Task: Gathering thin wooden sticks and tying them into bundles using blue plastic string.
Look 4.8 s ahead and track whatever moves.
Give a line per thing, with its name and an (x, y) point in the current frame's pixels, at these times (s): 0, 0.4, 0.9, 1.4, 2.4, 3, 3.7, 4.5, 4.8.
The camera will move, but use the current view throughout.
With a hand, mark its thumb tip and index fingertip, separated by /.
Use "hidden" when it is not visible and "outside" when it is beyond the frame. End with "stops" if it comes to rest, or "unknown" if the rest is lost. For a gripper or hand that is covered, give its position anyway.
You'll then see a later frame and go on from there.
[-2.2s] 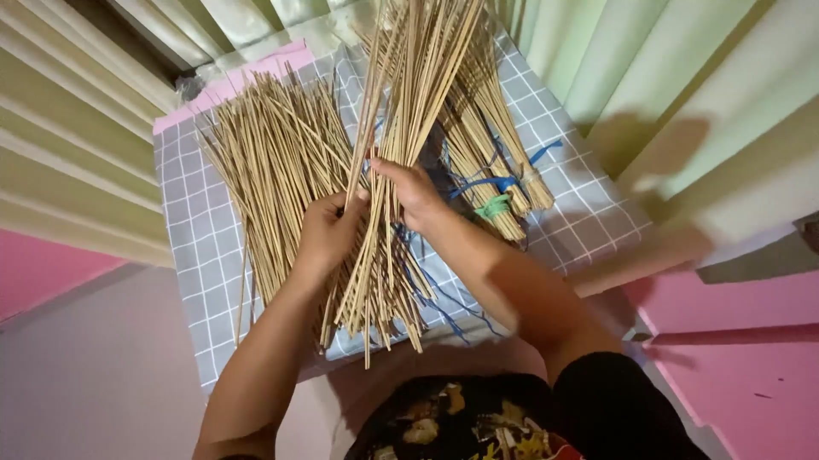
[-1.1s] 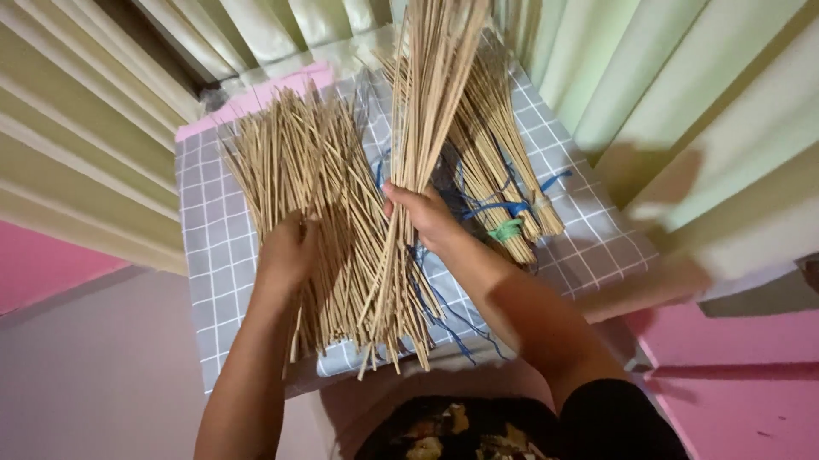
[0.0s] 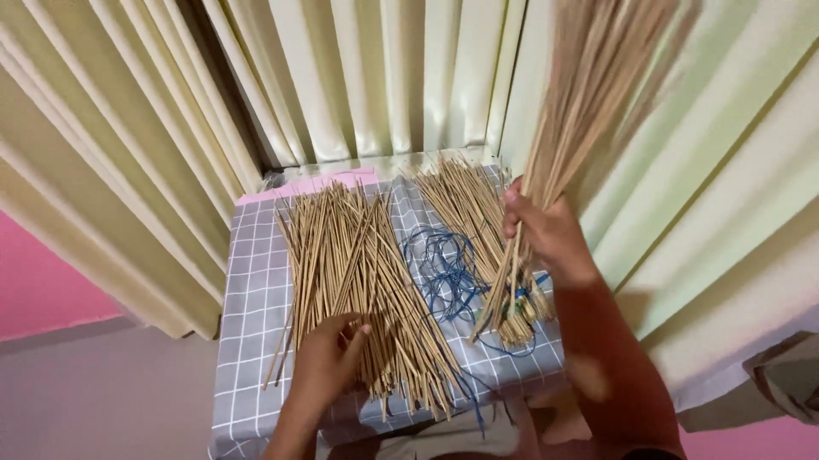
bundle of thin wooden sticks: (566, 128) (568, 112) (485, 149) (463, 159) (446, 187) (471, 211) (346, 239) (227, 358) (256, 342)
left hand: (365, 332)/(357, 319) (369, 335)/(362, 328) (370, 341)/(368, 332) (324, 320)/(320, 315) (318, 330)/(313, 331) (319, 333)/(319, 334) (303, 342)/(303, 339) (290, 338)/(302, 345) (281, 324)/(305, 354)
right hand: (507, 194)/(509, 192) (489, 233)/(484, 232) (465, 267)/(469, 264) (462, 270)/(463, 270) (461, 290)/(463, 274) (459, 293)/(468, 280) (482, 278)/(474, 260) (384, 351)/(375, 334) (444, 319)/(424, 278)

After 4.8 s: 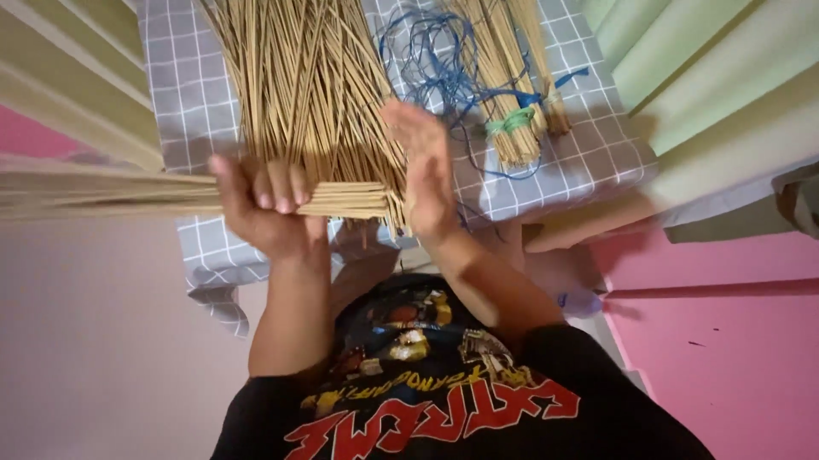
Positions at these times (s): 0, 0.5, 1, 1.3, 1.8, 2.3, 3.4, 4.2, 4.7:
bundle of thin wooden sticks: (179, 194) (211, 194) (219, 161) (207, 191) (198, 167) (215, 185) (216, 204) (199, 251) (231, 168)
left hand: (208, 170)/(251, 205) (330, 176)/(313, 186) (310, 171)/(310, 186) (295, 170)/(307, 174) (281, 159)/(280, 176) (357, 187)/(358, 206) (390, 247)/(384, 253) (379, 255)/(340, 276) (330, 270)/(278, 247)
right hand: (423, 157)/(398, 102) (416, 183)/(407, 133) (352, 215)/(360, 161) (351, 212)/(341, 177) (348, 231)/(349, 173) (434, 202)/(416, 156) (376, 288)/(368, 278) (360, 307)/(351, 283) (364, 269)/(379, 277)

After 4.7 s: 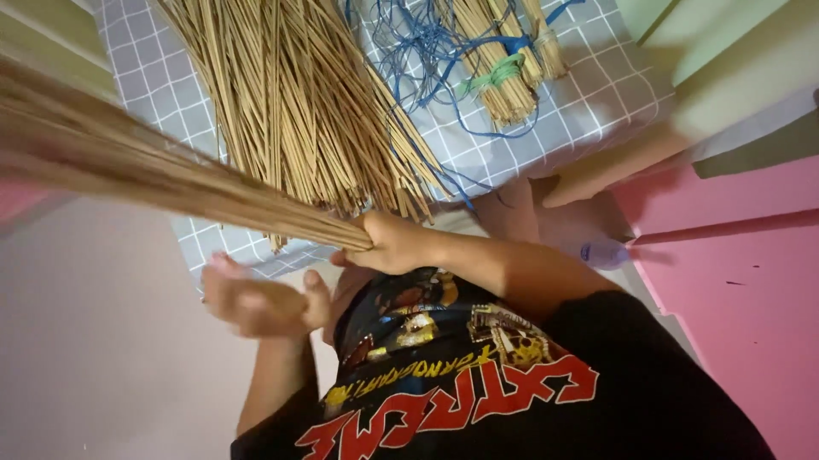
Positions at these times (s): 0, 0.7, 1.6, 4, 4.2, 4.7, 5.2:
bundle of thin wooden sticks: (179, 179) (183, 276) (166, 284) (190, 281) (187, 279) (195, 274) (101, 193)
left hand: (303, 269)/(237, 258) (323, 243)/(328, 236) (277, 246)/(271, 229) (304, 242)/(279, 244) (306, 240)/(279, 243) (297, 237)/(283, 236) (227, 140)/(195, 132)
right hand: (344, 259)/(361, 266) (367, 265)/(378, 255) outside unknown

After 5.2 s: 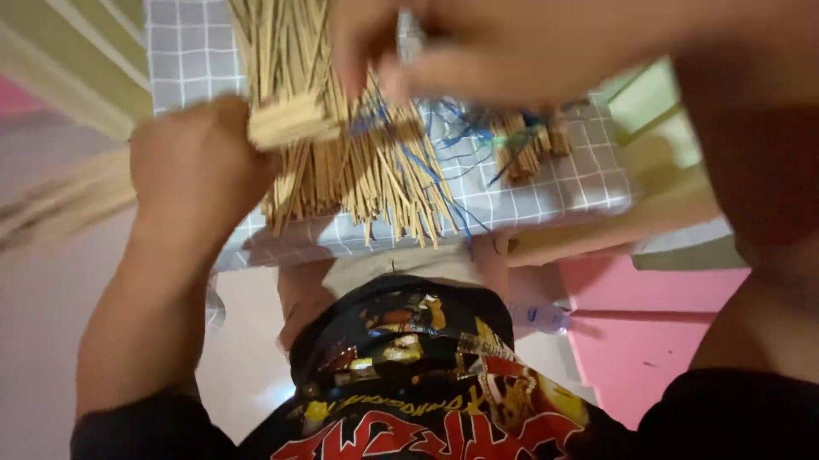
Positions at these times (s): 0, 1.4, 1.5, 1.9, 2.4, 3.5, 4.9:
bundle of thin wooden sticks: (128, 176) outside (2, 111) (79, 117) (167, 145) (157, 142) (163, 157)
piece of blue plastic string: (369, 123) (173, 70) (201, 78) (326, 183) (378, 80) (350, 125) (352, 151)
left hand: (265, 149)/(236, 136) outside outside/(55, 1) (269, 30)/(240, 67) (378, 161)/(360, 148) (331, 148)/(319, 145) (350, 143)/(326, 146)
right hand: (389, 118)/(357, 128) (492, 236)/(484, 216) (495, 266)/(476, 250) (497, 323)/(468, 319) outside/(355, 8) outside (379, 76)/(410, 107)

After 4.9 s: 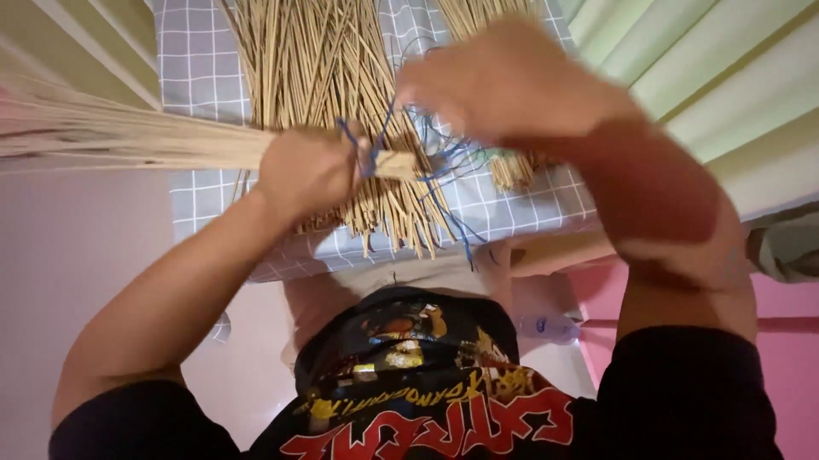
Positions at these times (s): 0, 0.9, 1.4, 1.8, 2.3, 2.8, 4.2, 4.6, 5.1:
bundle of thin wooden sticks: (198, 143) (235, 203) (195, 204) (193, 218) (253, 248) (259, 260) (221, 269) (204, 260) (242, 157)
piece of blue plastic string: (374, 151) (398, 212) (361, 203) (331, 209) (382, 256) (384, 263) (345, 224) (354, 223) (411, 204)
left hand: (371, 144)/(347, 147) (385, 211)/(374, 218) (377, 199)/(358, 195) (326, 194)/(315, 190) (377, 244)/(368, 242) (381, 248)/(374, 252) (328, 214)/(324, 214) (360, 236)/(349, 237) (404, 205)/(399, 204)
right hand: (407, 81)/(431, 113) (423, 80)/(417, 92) (397, 216)/(404, 225) (385, 242)/(366, 250) (402, 212)/(387, 219) (404, 244)/(391, 241) (365, 259)/(354, 253) (372, 264)/(380, 259) (388, 249)/(392, 251)

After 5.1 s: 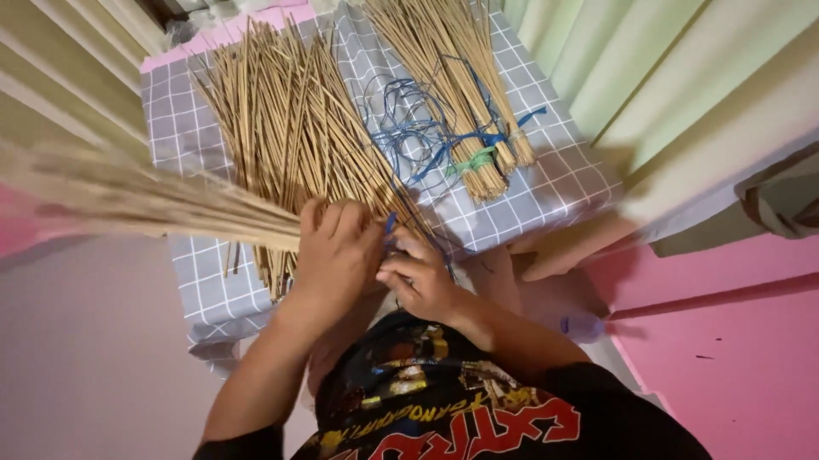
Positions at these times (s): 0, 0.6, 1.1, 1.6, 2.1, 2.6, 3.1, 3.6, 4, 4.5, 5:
bundle of thin wooden sticks: (224, 215) (304, 153) (306, 168) (309, 174) (309, 181) (306, 184) (305, 180) (304, 186) (304, 188) stops
piece of blue plastic string: (389, 227) (409, 225) (398, 238) (393, 242) (402, 246) (396, 244) (400, 242) (393, 265) (394, 266) (393, 279) (391, 269)
left hand: (381, 230)/(376, 229) (423, 233)/(417, 230) (393, 252)/(390, 230) (381, 245)/(385, 239) (392, 251)/(395, 239) (387, 250)/(387, 244) (391, 257)/(387, 246) (404, 272)/(383, 249) (393, 273)/(392, 256) (397, 286)/(389, 285) (393, 276)/(386, 268)
right hand: (376, 273)/(381, 275) (413, 235)/(406, 240) (392, 245)/(395, 243) (400, 247)/(393, 239) (400, 242)/(397, 230) (390, 248)/(382, 238) (398, 242)/(398, 212) (404, 255)/(385, 262) (407, 255)/(391, 263) (407, 262)/(390, 269) (397, 263)/(388, 268)

